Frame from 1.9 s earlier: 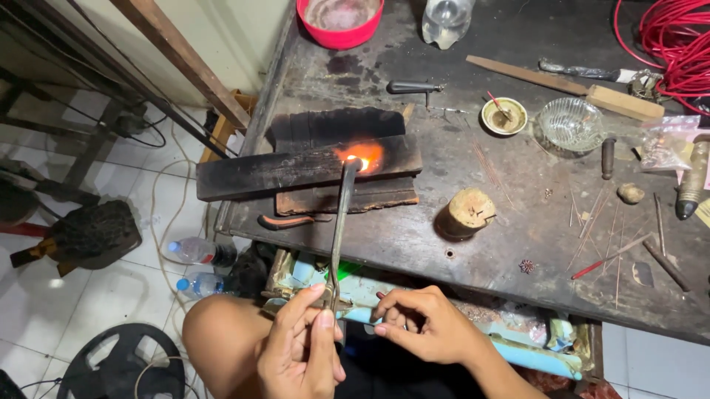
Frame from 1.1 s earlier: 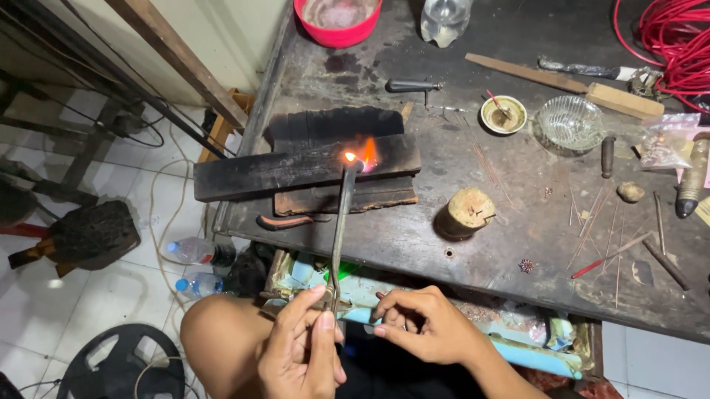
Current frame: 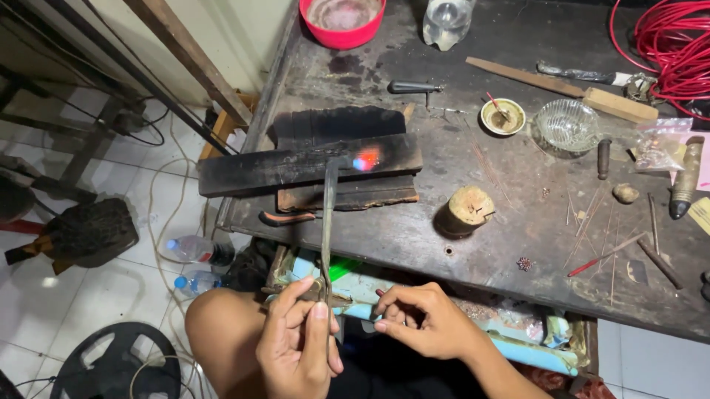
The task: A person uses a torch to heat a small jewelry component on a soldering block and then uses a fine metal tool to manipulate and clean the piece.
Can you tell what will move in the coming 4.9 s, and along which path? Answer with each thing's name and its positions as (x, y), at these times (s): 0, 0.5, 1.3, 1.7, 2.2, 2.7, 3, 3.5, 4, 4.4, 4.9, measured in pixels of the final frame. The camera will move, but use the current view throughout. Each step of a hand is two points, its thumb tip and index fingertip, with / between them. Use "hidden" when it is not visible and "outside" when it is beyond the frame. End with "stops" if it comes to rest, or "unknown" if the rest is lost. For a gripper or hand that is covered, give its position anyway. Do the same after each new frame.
metal gas torch: (326, 239) (332, 238) (336, 238) (338, 237) (339, 234) (337, 238) (336, 240) (342, 236) stops
left hand: (318, 308)/(312, 279) (324, 308)/(316, 279) (327, 308)/(320, 279) (327, 306)/(321, 278) (327, 304)/(322, 274) (326, 307)/(321, 278) (326, 307)/(320, 279) (331, 306)/(325, 276) stops

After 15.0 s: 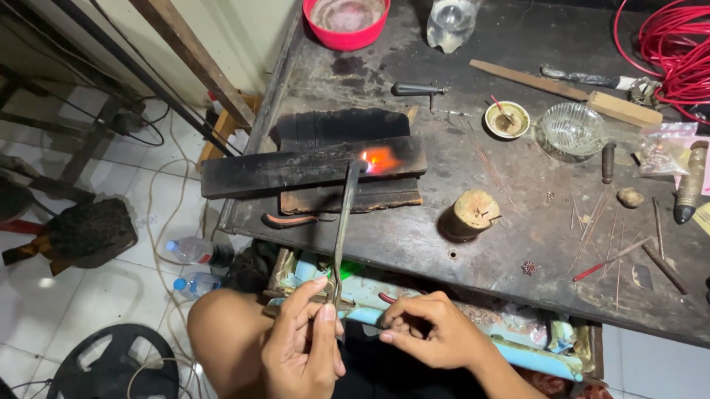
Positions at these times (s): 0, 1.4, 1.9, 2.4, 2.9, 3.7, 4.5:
right hand: (380, 336)/(386, 330) (431, 329)/(438, 339) (438, 327)/(447, 339) stops

